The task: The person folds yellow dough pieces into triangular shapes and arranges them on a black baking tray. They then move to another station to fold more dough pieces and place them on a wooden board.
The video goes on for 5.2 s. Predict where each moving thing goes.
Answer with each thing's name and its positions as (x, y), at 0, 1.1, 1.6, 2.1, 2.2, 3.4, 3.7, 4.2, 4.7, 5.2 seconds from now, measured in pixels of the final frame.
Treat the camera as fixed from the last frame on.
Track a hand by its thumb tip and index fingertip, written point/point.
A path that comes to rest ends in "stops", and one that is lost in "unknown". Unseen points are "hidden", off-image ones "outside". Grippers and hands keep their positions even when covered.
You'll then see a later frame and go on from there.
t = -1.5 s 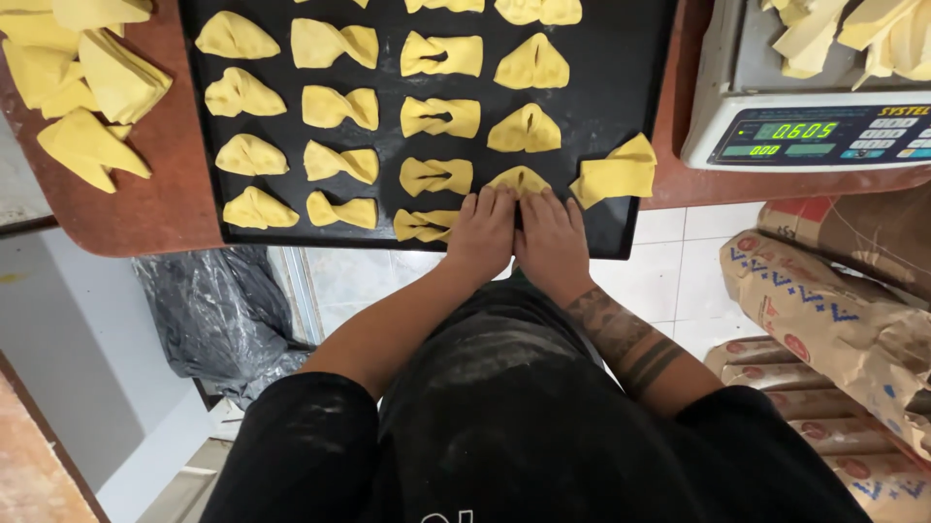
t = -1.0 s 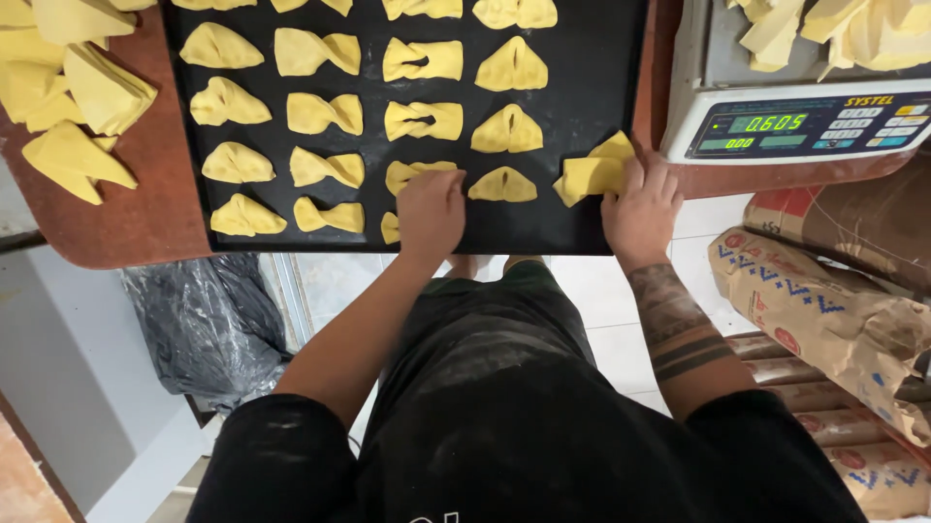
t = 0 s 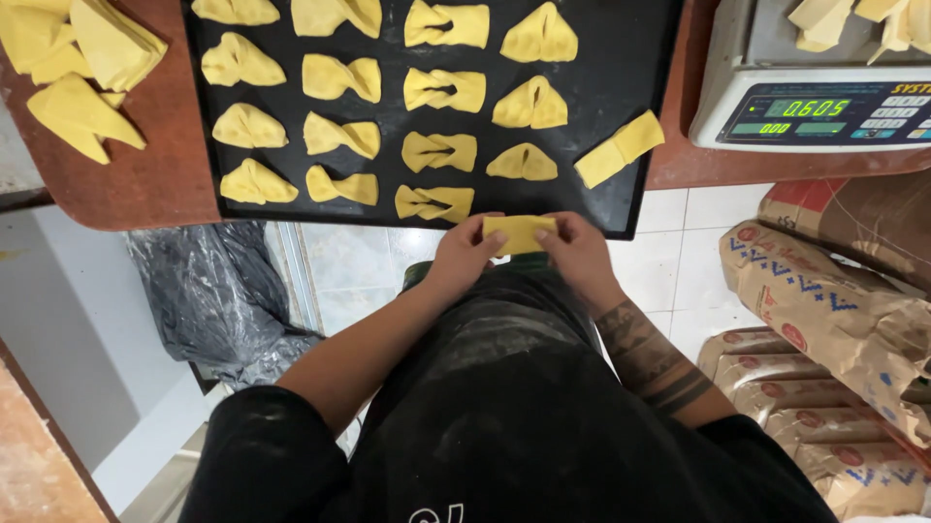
yellow dough piece: (519, 232) (525, 207) (522, 208) (522, 208) (524, 201) (518, 217) stops
yellow dough piece: (620, 148) (620, 148) (620, 148) (620, 148) (620, 148) (655, 98) outside outside outside outside
left hand: (499, 229)/(497, 226) (521, 236)/(514, 217) (506, 237)/(511, 215) (507, 229)/(510, 213) (510, 231)/(523, 208) (606, 120)/(604, 94) (610, 5)/outside outside outside outside
right hand: (541, 231)/(548, 218) (524, 247)/(531, 217) (526, 253)/(529, 220) (533, 240)/(536, 216) (528, 245)/(526, 213) (662, 101)/(663, 85) (673, 7)/outside outside outside outside

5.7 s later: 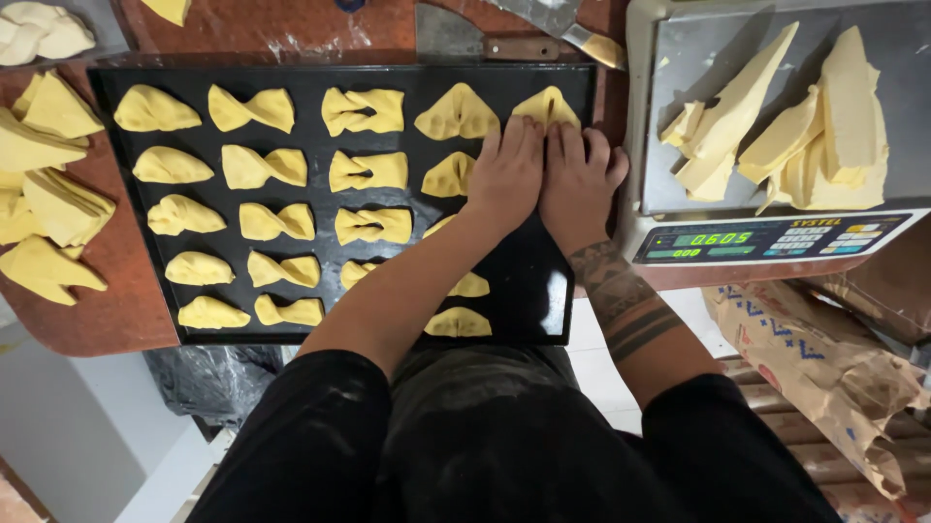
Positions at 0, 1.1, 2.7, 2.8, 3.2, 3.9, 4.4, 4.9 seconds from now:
yellow dough piece: (547, 109) (540, 110) (530, 122) stops
yellow dough piece: hidden hidden outside outside (468, 226) (538, 330) (554, 316) (531, 242)
left hand: (534, 141)/(540, 126) (536, 169)/(541, 137) outside outside (462, 261)/(469, 226) (522, 335)/(511, 318) (539, 323)/(540, 299) (504, 240)/(504, 225)

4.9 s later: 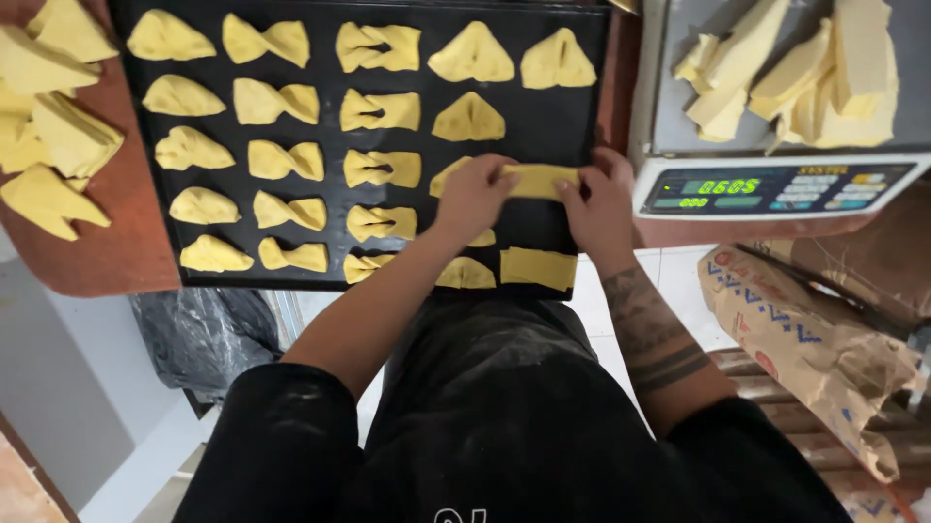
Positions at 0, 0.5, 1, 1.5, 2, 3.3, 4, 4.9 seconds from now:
yellow dough piece: (541, 182) (535, 189) (527, 182) (521, 146) (519, 121) (516, 119) (518, 119) (520, 129)
left hand: (514, 175)/(515, 163) (506, 192)/(504, 176) (500, 179)/(499, 163) (481, 139)/(476, 131) (473, 109)/(471, 102) (500, 149)/(513, 122) (512, 159)/(514, 142) (499, 263)/(496, 246)
right hand: (561, 181)/(577, 174) (552, 183)/(568, 176) (543, 188)/(553, 162) (549, 145)/(559, 131) (549, 120)/(560, 116) (530, 158)/(521, 128) (526, 171)/(519, 137) (541, 265)/(547, 249)

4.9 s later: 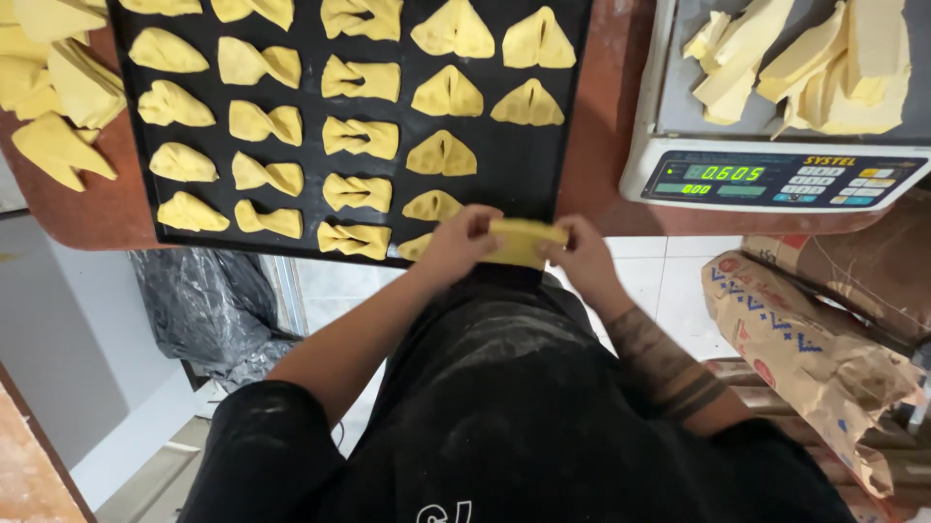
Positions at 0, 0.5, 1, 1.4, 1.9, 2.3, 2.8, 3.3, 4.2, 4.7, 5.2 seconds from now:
yellow dough piece: (527, 232) (518, 155) (525, 151) (520, 161) (520, 156) (521, 153) (536, 156) (535, 159) (521, 160) stops
yellow dough piece: (515, 256) (515, 256) (515, 256) (515, 256) (515, 256) (515, 256) (515, 256) (515, 256) (511, 258) (511, 257) (491, 261)
left hand: (497, 238)/(495, 222) (483, 153)/(479, 148) (475, 137)/(474, 128) (505, 169)/(508, 168) (506, 179)/(517, 163) (506, 187)/(516, 163) (526, 174)/(532, 141) (520, 159)/(532, 125) (491, 255)/(492, 259) (492, 266)/(491, 254) (455, 264)/(457, 239)
right hand: (539, 245)/(547, 229) (551, 162)/(556, 149) (564, 147)/(573, 141) (532, 173)/(530, 169) (527, 180)/(524, 163) (527, 199)/(522, 166) (527, 203)/(524, 172) (532, 200)/(528, 186) (531, 264)/(534, 261) (482, 287)/(488, 271) (514, 289)/(509, 253)

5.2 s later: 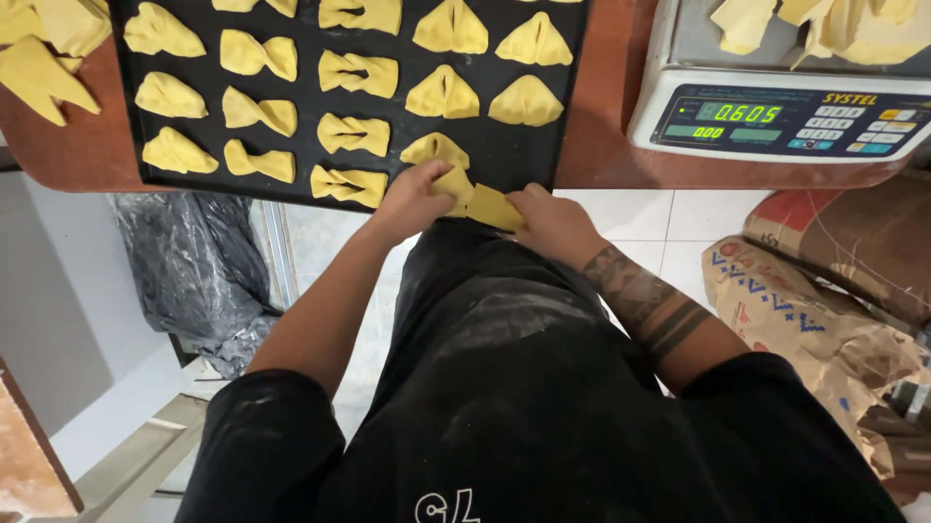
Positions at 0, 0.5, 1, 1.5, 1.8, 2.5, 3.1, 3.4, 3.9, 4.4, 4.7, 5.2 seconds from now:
yellow dough piece: (492, 206) (508, 209) (513, 179) (508, 161) (513, 151) (514, 152) (515, 150) (519, 153) (512, 159) stops
left hand: (454, 206)/(457, 180) (491, 211)/(492, 194) (477, 177)/(470, 175) (463, 152)/(456, 146) (472, 143)/(467, 134) (500, 170)/(505, 162) (503, 186)/(509, 160) (502, 184)/(516, 156) (476, 211)/(482, 184) (468, 201)/(465, 196) (457, 197)/(454, 196) (458, 196)/(453, 194)
right hand: (515, 234)/(511, 198) (529, 209)/(527, 195) (543, 180)/(552, 171) (556, 164)/(562, 156) (548, 159)/(557, 148) (527, 180)/(517, 161) (519, 198)/(512, 170) (523, 193)/(522, 170) (528, 228)/(527, 197) (546, 204)/(549, 200) (549, 204)/(556, 201) (546, 212)/(553, 206)

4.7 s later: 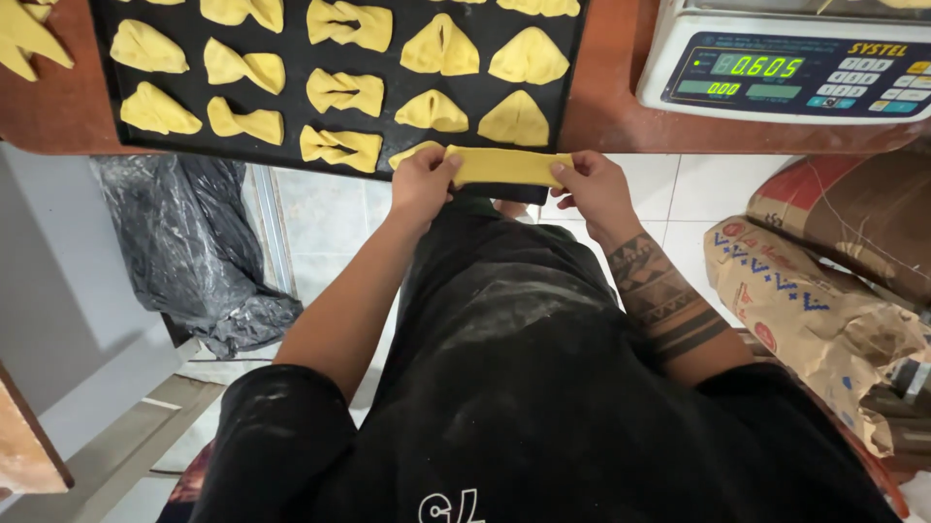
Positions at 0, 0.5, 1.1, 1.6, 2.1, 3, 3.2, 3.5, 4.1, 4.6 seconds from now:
yellow dough piece: (506, 167) (501, 166) (502, 161) (506, 159) (506, 151) (505, 161) (504, 163) (500, 168) (490, 176) (481, 178)
left hand: (455, 158)/(451, 157) (456, 156)/(451, 155) (480, 173)/(488, 174) (481, 166)/(484, 154) (483, 165)/(490, 161) (496, 205)/(498, 173) (494, 207)/(497, 174) (492, 218)/(497, 181) (489, 212)/(492, 185) (482, 221)/(488, 195)
right hand: (552, 165)/(560, 162) (549, 174)/(556, 169) (525, 187)/(520, 178) (538, 177)/(532, 165) (532, 178)/(528, 169) (516, 214)/(517, 180) (511, 219)/(514, 180) (504, 229)/(513, 188) (510, 203)/(508, 172) (499, 213)/(493, 170)

